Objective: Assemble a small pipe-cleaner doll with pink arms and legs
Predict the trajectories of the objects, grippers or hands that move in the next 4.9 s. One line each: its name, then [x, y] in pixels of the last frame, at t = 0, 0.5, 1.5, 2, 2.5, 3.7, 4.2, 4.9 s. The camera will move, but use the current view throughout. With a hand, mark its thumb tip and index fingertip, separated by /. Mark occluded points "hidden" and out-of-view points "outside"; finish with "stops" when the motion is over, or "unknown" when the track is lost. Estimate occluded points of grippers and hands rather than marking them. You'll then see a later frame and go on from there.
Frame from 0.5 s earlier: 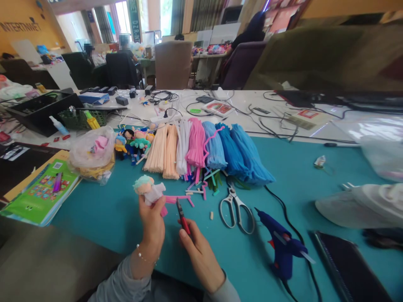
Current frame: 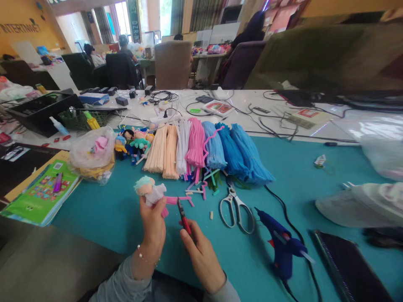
red and black cutting pliers: [184, 220] [185, 221] [184, 221] [181, 223] [187, 219] [230, 232] stops
left hand: [165, 195]/[151, 187] [165, 194]/[152, 186] [166, 195]/[156, 188] [168, 194]/[160, 186] [164, 193]/[149, 186] [205, 199]/[210, 205] [205, 203]/[204, 206] [188, 199]/[193, 195]
right hand: [180, 226]/[176, 224] [180, 227]/[177, 225] [179, 227]/[176, 225] [183, 225]/[170, 225] [182, 223]/[179, 220] [171, 245]/[166, 244] [167, 232]/[168, 242] [173, 226]/[168, 234]

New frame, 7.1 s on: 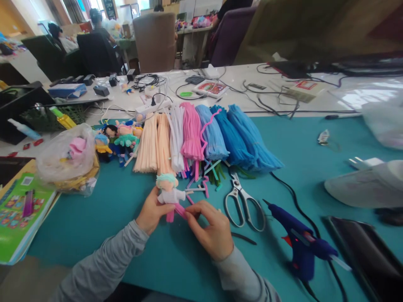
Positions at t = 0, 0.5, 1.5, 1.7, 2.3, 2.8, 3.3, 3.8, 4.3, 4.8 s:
pipe-cleaner doll with mint hair and pink legs: [170, 196] [172, 197] [165, 195] [165, 194] [171, 200] [172, 204] [172, 203] [176, 206] [172, 204] [152, 181]
left hand: [178, 206]/[171, 185] [179, 207]/[173, 187] [173, 203]/[167, 186] [174, 204]/[166, 189] [178, 212]/[172, 190] [176, 219]/[176, 190] [172, 212]/[175, 190] [179, 219]/[174, 193] [174, 212]/[166, 196] [154, 184]/[151, 175]
right hand: [188, 209]/[186, 217] [187, 209]/[185, 219] [184, 214]/[177, 214] [186, 212]/[182, 212] [185, 212]/[186, 214] [193, 211]/[192, 214] [192, 212]/[193, 211] [194, 211]/[195, 217] [191, 213]/[190, 216] [200, 202]/[201, 204]

